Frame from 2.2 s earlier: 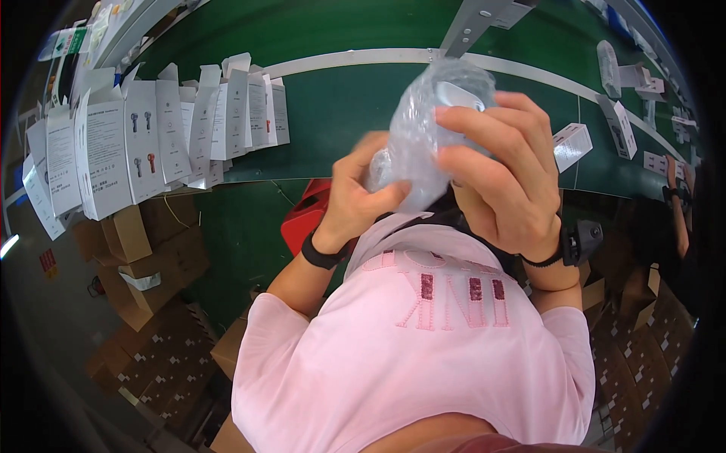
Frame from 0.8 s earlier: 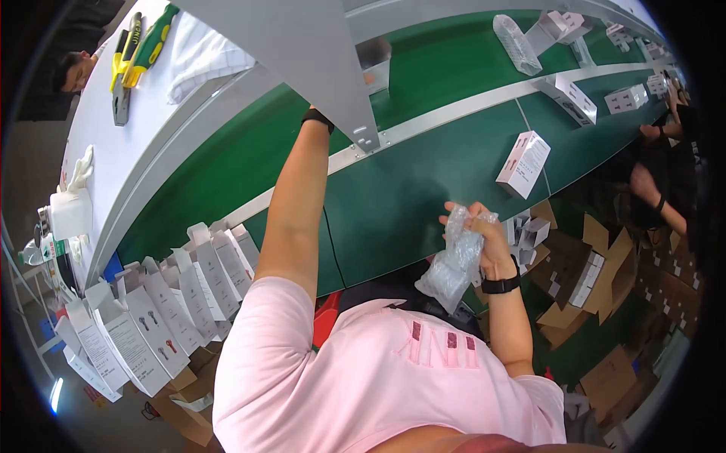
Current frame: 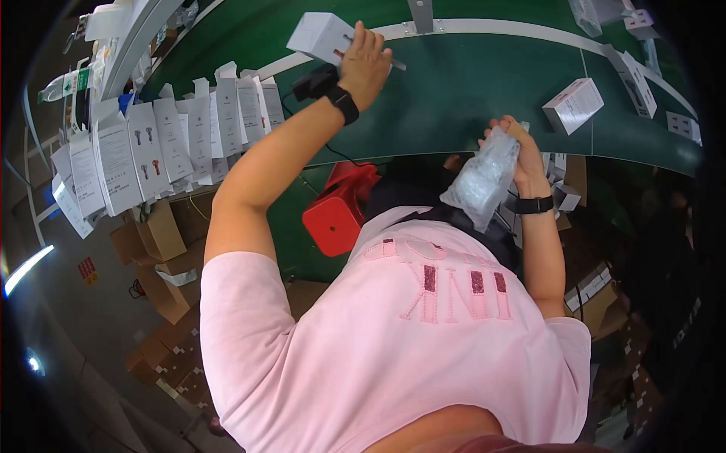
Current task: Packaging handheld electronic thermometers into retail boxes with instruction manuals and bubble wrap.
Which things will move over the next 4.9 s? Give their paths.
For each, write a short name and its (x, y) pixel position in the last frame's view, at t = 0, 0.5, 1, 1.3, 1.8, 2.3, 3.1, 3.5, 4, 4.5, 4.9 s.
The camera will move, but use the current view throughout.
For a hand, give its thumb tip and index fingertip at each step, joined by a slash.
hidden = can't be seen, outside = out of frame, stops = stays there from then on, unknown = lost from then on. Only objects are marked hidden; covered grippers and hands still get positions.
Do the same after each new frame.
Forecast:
bubble-wrapped light blue handheld device: (484, 178) (560, 123) (339, 117) (311, 128) (279, 132) hidden hidden hidden hidden hidden hidden
white printed retail box: (326, 40) (411, 144) (423, 176) (406, 175) (331, 156) (385, 150) (407, 182) (410, 183) (409, 185) (402, 168) (535, 100)
small plastic accessory packet: hidden (394, 69) (394, 69) (394, 69) (414, 70) (299, 104) hidden hidden hidden hidden hidden
left hand: (372, 58)/(386, 47) (376, 133)/(407, 107) (346, 124)/(384, 124) (309, 152)/(315, 101) (256, 139)/(267, 117) (273, 111)/(304, 86) (302, 150)/(322, 126) (329, 180)/(338, 129) (331, 177)/(326, 112) (326, 153)/(342, 92) (450, 80)/(442, 51)
right hand: (511, 125)/(506, 123) (633, 120)/(627, 102) (346, 33)/(361, 6) (330, 123)/(315, 82) (407, 79)/(405, 59) (286, 102)/(288, 92) (319, 141)/(350, 101) (320, 152)/(316, 116) (332, 152)/(320, 129) (337, 162)/(352, 89) (532, 99)/(566, 84)

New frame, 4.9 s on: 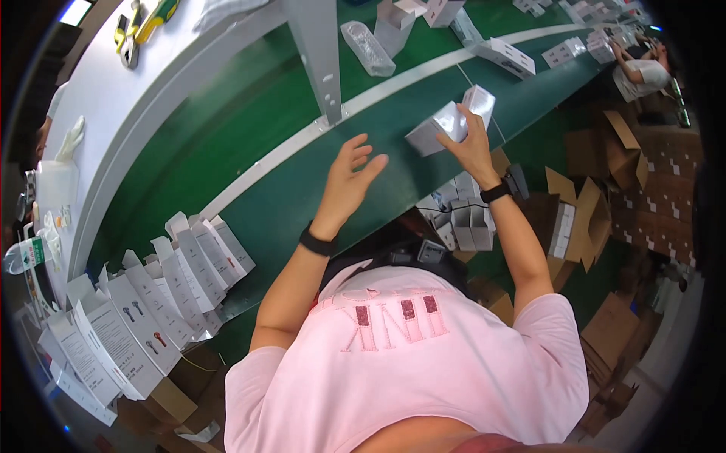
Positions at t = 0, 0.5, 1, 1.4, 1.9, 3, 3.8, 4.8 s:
white printed retail box: (438, 129) (461, 118) (462, 116) (462, 116) (462, 116) (462, 116) hidden hidden
bubble-wrapped light blue handheld device: (368, 49) (350, 54) (424, 82) (431, 122) (290, 246) (315, 196) (298, 191) (301, 194)
white printed retail box: (394, 27) (394, 27) (394, 27) (394, 27) (394, 27) (394, 27) (412, 74) (355, 134)
white printed retail box: (442, 11) (442, 11) (442, 11) (442, 11) (442, 11) (442, 11) (442, 11) (419, 61)
left hand: (383, 161)/(361, 137) (354, 45)/(312, 35) (391, 70)/(392, 69) (383, 148)/(377, 120) (319, 265)/(291, 254) (307, 198)/(310, 191) (297, 190)/(283, 190) (301, 193)/(288, 193)
right hand: (442, 135)/(460, 105) (467, 118)/(496, 89) (456, 120)/(464, 103) (461, 124)/(464, 93) (363, 208)/(332, 156) (363, 124)/(360, 95) (431, 103)/(424, 93) (424, 94)/(427, 83)

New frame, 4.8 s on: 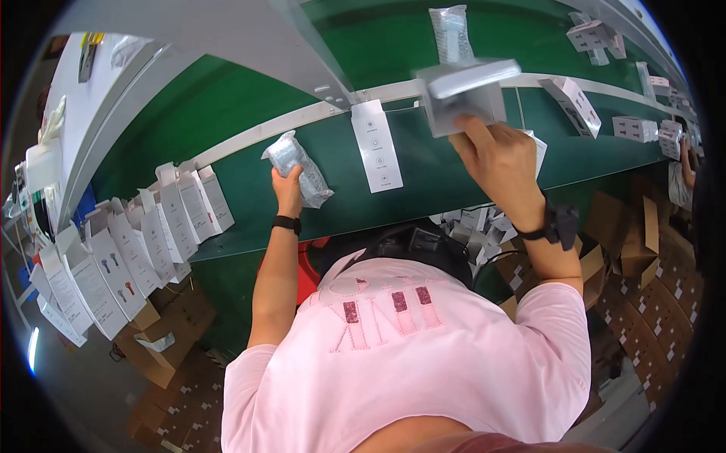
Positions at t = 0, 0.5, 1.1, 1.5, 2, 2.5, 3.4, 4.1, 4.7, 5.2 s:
bubble-wrapped light blue handheld device: (297, 169) (296, 173) (279, 175) (279, 175) (279, 175) (279, 175) (279, 150) (223, 36) (196, 61) (211, 29)
bubble-wrapped light blue handheld device: (451, 34) (438, 43) (440, 157) (343, 257) (258, 271) (240, 303) (310, 168) (257, 22) (238, 36) (241, 21)
white printed retail box: (463, 97) (405, 110) stops
left hand: (299, 166)/(288, 160) (296, 169)/(286, 163) (421, 197)/(410, 127) (329, 272)/(305, 237) (276, 309)/(265, 262) (236, 320)/(297, 272) (302, 184)/(294, 155) (270, 148)/(238, 140) (286, 155)/(253, 139) (306, 244)/(326, 252)
right hand: (454, 135)/(463, 124) (432, 45)/(455, 34) (460, 188)/(454, 131) (371, 316)/(345, 331) (261, 324)/(223, 337) (234, 348)/(202, 356) (294, 164)/(303, 155) (236, 14)/(228, 25) (214, 39)/(203, 53) (182, 18)/(164, 25)

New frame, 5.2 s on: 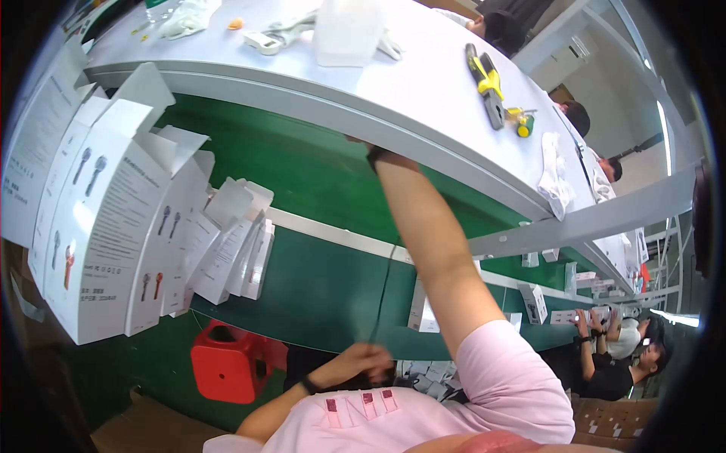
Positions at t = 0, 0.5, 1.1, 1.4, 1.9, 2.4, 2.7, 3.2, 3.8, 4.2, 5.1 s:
bubble-wrapped light blue handheld device: (371, 120) (370, 107) (357, 76) hidden hidden hidden hidden hidden hidden hidden hidden
bubble-wrapped light blue handheld device: (361, 130) (354, 118) (353, 83) hidden hidden hidden hidden hidden hidden hidden hidden
white printed retail box: (422, 306) (422, 306) (422, 306) (422, 306) (422, 306) (422, 306) (425, 293) (418, 292) (433, 289) stops
white printed retail box: (463, 283) (463, 283) (463, 283) (463, 283) (463, 283) (463, 283) (463, 283) (463, 295) (473, 299) stops
white printed retail box: hidden hidden hidden hidden (533, 242) (510, 245) (498, 296) (449, 298) (459, 295) stops
bubble-wrapped light blue handheld device: hidden hidden hidden hidden (527, 252) (527, 252) (527, 252) (527, 252) (489, 239) (519, 265) (502, 350)
left hand: (374, 349)/(382, 361) (307, 334)/(301, 318) (323, 342)/(312, 313) (312, 335)/(302, 308) (350, 371)/(358, 364) (451, 332)/(455, 299) (428, 317)/(405, 280) (422, 300)/(403, 280) (420, 327)/(411, 299) (478, 314)/(500, 270) (448, 372)/(463, 332)
right hand: (388, 99)/(378, 86) (373, 99)/(363, 103) (348, 77)/(382, 78) (306, 159)/(339, 138) (476, 320)/(496, 289) (516, 239)/(520, 241) (499, 273)/(500, 275) (450, 301)/(470, 291) (479, 234)/(490, 230) (515, 267)/(518, 269) (501, 366)/(514, 349)

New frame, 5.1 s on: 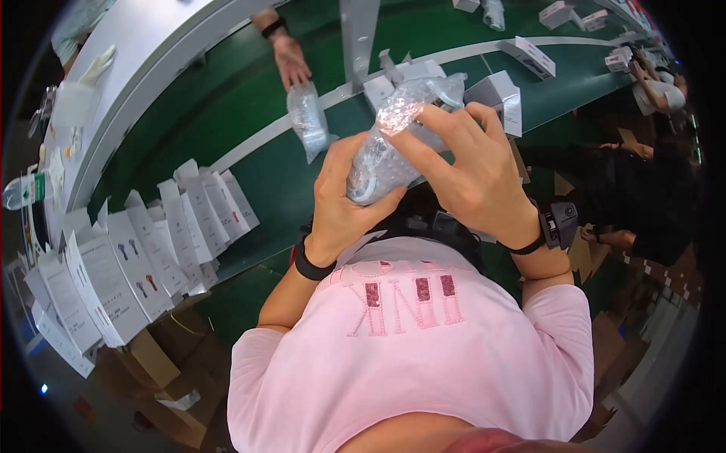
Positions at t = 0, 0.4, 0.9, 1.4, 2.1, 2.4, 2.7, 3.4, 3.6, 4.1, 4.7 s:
white printed retail box: (380, 93) (380, 93) (380, 93) (380, 93) (380, 93) (380, 93) (380, 93) (380, 93) (380, 93) (378, 128) (323, 183)
bubble-wrapped light blue handheld device: (399, 138) (349, 158) (340, 166) (311, 173) (238, 6) (191, 75) hidden hidden hidden hidden hidden
bubble-wrapped light blue handheld device: (307, 119) (307, 119) (307, 119) (307, 119) (281, 162) (249, 164) (236, 184) (341, 198) (399, 190) (486, 172) (458, 167)
left hand: (398, 191)/(373, 139) (355, 220)/(347, 162) (318, 231)/(364, 184) (278, 190)/(267, 166) (305, 184)/(285, 174) (280, 195)/(255, 182) (253, 222)/(258, 182) (313, 222)/(359, 214) (371, 186)/(393, 184) (387, 115)/(341, 99) (299, 164)/(326, 167)
right hand: (431, 158)/(402, 131) (388, 167)/(372, 141) (388, 139)/(375, 97) (338, 155)/(345, 153) (242, 15)/(243, 6) (207, 70)/(208, 75) (250, 165)/(232, 156) (374, 177)/(333, 115) (433, 159)/(411, 135) (499, 141)/(490, 127) (472, 122)/(465, 122)

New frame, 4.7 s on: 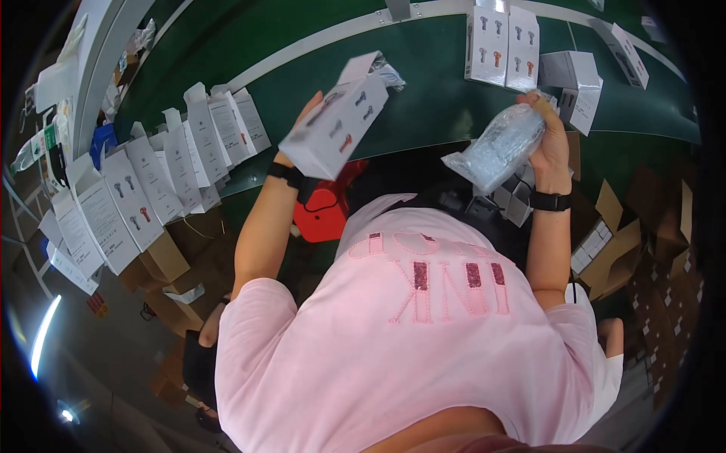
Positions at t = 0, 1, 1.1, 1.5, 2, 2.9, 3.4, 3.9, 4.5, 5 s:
white printed retail box: (337, 119) (322, 231) (326, 221) (325, 175) (341, 176) (293, 127) (300, 154) (347, 180) (344, 196) (358, 200)
bubble-wrapped light blue handheld device: (501, 145) (397, 101) (408, 87) (303, 147) (288, 178) (273, 126) (283, 136) hidden hidden hidden
small plastic accessory packet: (388, 74) (300, 104) (300, 104) (300, 104) (300, 104) (300, 104) (328, 54) hidden hidden hidden
left hand: (315, 93)/(348, 99) (294, 221)/(329, 190) (324, 191)/(317, 185) (293, 119)/(307, 150) (307, 134)/(324, 162) (246, 123)/(272, 138) (260, 128)/(285, 147) (323, 119)/(350, 132) (329, 177)/(328, 132) (361, 198)/(354, 132)
right hand: (535, 98)/(527, 94) outside outside (390, 88)/(364, 40) (312, 166)/(312, 125) (400, 46)/(406, 17) (370, 42)/(372, 39) (355, 149)/(359, 147) (339, 138)/(353, 93) (352, 181)/(341, 149)

